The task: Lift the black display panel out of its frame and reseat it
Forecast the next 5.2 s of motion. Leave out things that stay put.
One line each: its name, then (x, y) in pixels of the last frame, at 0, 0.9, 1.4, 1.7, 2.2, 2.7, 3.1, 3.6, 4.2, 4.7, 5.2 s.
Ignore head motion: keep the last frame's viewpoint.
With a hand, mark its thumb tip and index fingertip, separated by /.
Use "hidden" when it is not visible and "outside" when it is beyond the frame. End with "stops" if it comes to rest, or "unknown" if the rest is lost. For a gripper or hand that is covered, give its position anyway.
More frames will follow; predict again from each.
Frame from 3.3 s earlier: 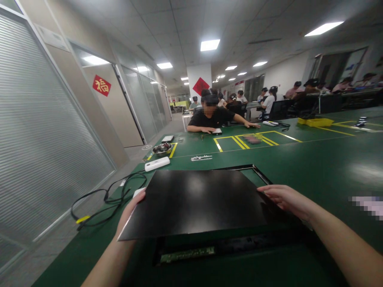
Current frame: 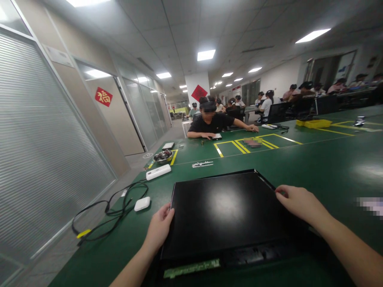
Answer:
left hand: (178, 208)/(178, 204) (178, 211)/(178, 205) (174, 210)/(171, 196) (177, 210)/(175, 198) (179, 216)/(177, 207) (179, 217)/(172, 195) (167, 210)/(156, 197) (173, 217)/(173, 207) (171, 207)/(170, 198) (173, 209)/(166, 199) (170, 203)/(174, 195)

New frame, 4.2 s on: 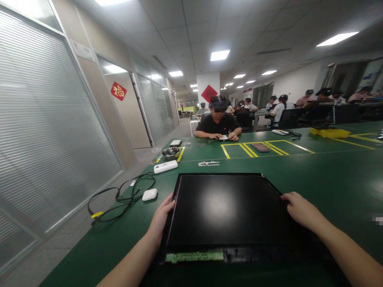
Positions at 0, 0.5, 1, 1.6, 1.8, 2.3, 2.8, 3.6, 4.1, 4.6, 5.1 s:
black display panel: (226, 207) (224, 208) (224, 206) (224, 201) (224, 194) (264, 169) hidden hidden (313, 177) (247, 175) (212, 199)
left hand: (177, 200)/(175, 192) (178, 202)/(171, 193) (177, 196)/(181, 189) (171, 205)/(171, 185) (165, 199)/(166, 182) (175, 201)/(175, 193) (177, 214)/(178, 201) (175, 210)/(178, 200) (178, 211)/(180, 201) (168, 191)/(174, 190) (159, 196)/(163, 185)
right hand: (290, 204)/(278, 200) (288, 204)/(276, 199) (288, 203)/(276, 199) (280, 192)/(277, 191) (285, 190)/(277, 181) (305, 184)/(305, 175) unknown

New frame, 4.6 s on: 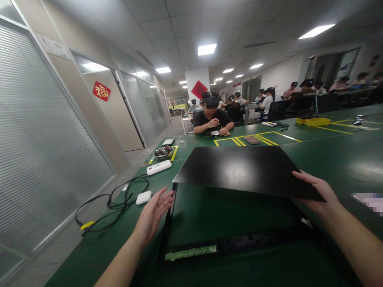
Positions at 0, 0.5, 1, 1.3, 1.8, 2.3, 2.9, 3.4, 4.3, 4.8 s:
black display panel: (241, 169) (208, 196) (215, 197) (220, 199) (222, 199) (222, 199) (224, 200) stops
left hand: (162, 193)/(169, 191) (153, 199)/(156, 188) (168, 200)/(164, 189) (174, 203)/(169, 192) (177, 206)/(172, 194) (179, 208)/(173, 196) (177, 211)/(174, 202) (181, 218)/(179, 208) (174, 248)/(184, 238) (169, 248)/(182, 250)
right hand: (290, 176)/(291, 169) (270, 187)/(266, 181) (274, 185)/(272, 182) (276, 184)/(274, 182) (275, 187)/(273, 186) (272, 191)/(269, 190) (272, 192)/(269, 191) (272, 192)/(270, 192) (297, 171)/(288, 175) (305, 170)/(287, 164)

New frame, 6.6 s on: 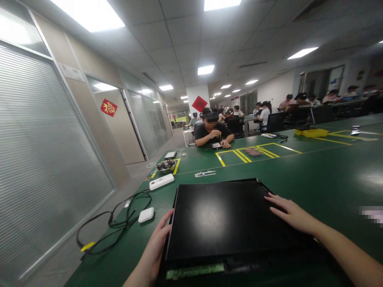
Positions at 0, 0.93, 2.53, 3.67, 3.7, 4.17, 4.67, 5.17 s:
black display panel: (223, 215) (224, 213) (322, 178) (309, 181) (309, 179) (286, 172) (214, 209) (206, 213)
left hand: (178, 225)/(174, 211) (175, 227)/(177, 208) (179, 221)/(183, 235) (188, 229)/(189, 235) (188, 228)/(189, 235) (177, 219)/(179, 217) unknown
right hand: (270, 208)/(263, 198) (270, 207)/(264, 196) (339, 190)/(365, 194) (325, 193)/(344, 192) (325, 192)/(344, 191) (316, 186)/(325, 182) (274, 202)/(263, 196) (269, 205)/(267, 194)

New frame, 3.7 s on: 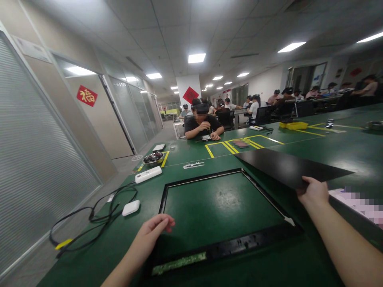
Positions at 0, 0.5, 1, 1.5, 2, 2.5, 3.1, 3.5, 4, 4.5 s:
black display panel: (287, 167) (268, 161) (199, 198) (190, 203) (202, 203) (209, 203) (212, 205) (213, 206) (213, 206) (216, 207)
left hand: (172, 219)/(174, 225) (161, 211)/(164, 209) unknown
right hand: (300, 178)/(315, 177) (293, 173)/(301, 169) (256, 189)/(247, 184) (252, 192)/(251, 183) (257, 187)/(258, 180) (259, 188)/(261, 177) (262, 187)/(261, 184) (259, 193)/(257, 192) stops

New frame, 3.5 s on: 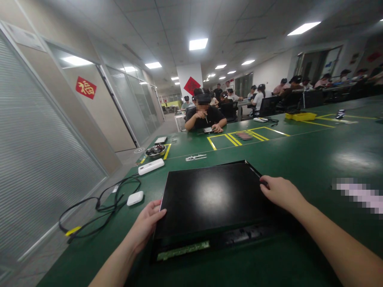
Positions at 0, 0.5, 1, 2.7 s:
black display panel: (215, 197) (216, 197) (218, 198) (226, 202)
left hand: (171, 211)/(165, 202) (170, 210)/(164, 205) (175, 220)/(172, 210) (178, 219)/(176, 197)
right hand: (262, 185)/(260, 183) (264, 183)/(262, 184) (264, 184)/(263, 184) (269, 185)/(270, 190)

